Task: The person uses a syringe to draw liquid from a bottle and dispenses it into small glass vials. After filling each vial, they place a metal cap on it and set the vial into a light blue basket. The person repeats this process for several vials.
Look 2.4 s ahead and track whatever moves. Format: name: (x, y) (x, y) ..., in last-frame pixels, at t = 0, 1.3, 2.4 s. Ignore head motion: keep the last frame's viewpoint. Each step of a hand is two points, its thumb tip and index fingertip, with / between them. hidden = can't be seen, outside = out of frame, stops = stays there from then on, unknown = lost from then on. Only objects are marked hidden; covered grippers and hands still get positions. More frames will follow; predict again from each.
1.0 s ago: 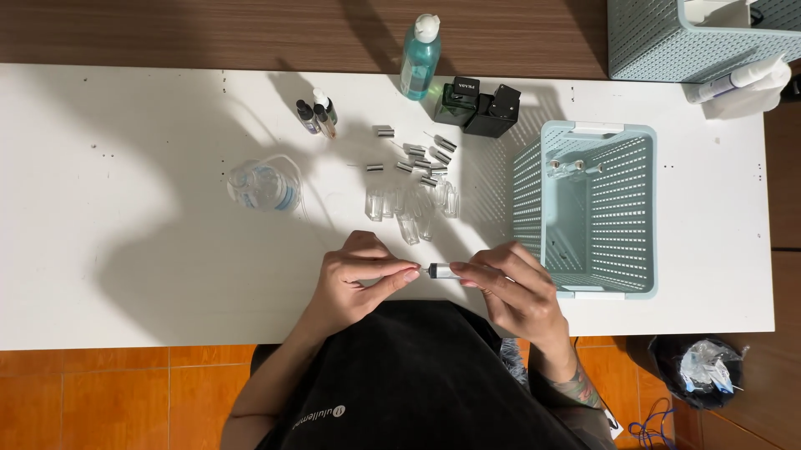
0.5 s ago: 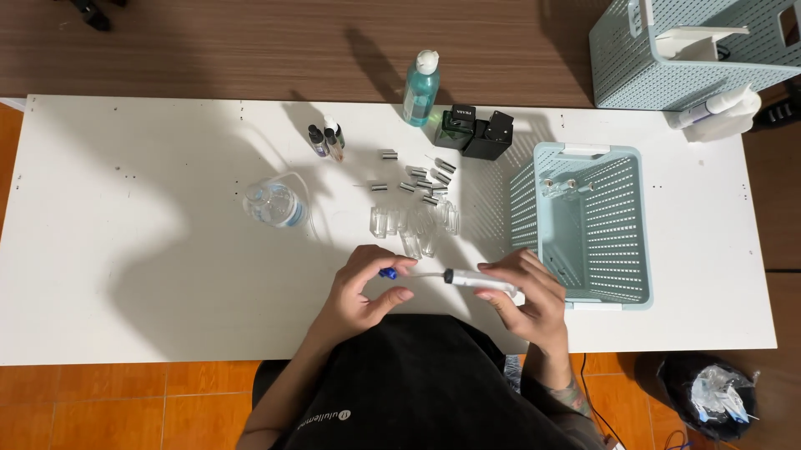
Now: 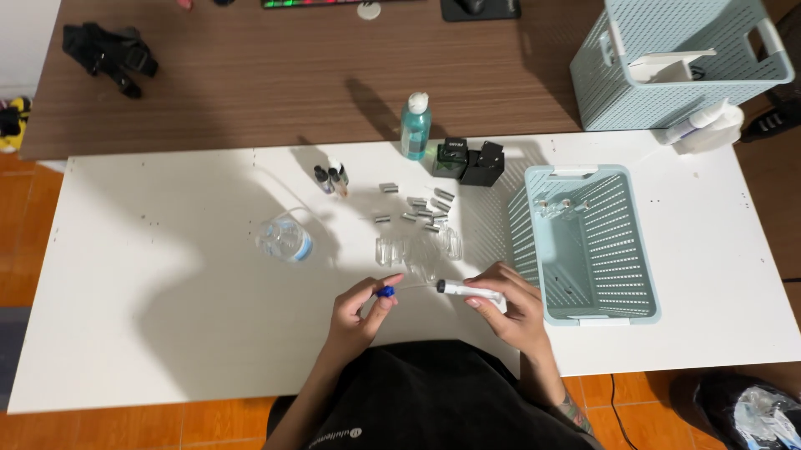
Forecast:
clear plastic syringe: (471, 291) (485, 277) (477, 273)
blue syringe adapter: (386, 291) (390, 275) (387, 275)
left hand: (389, 296)/(399, 279) (391, 285)/(387, 266) (394, 282)/(397, 257)
right hand: (466, 295)/(468, 286) (482, 281)/(493, 274) (479, 278)/(484, 270)

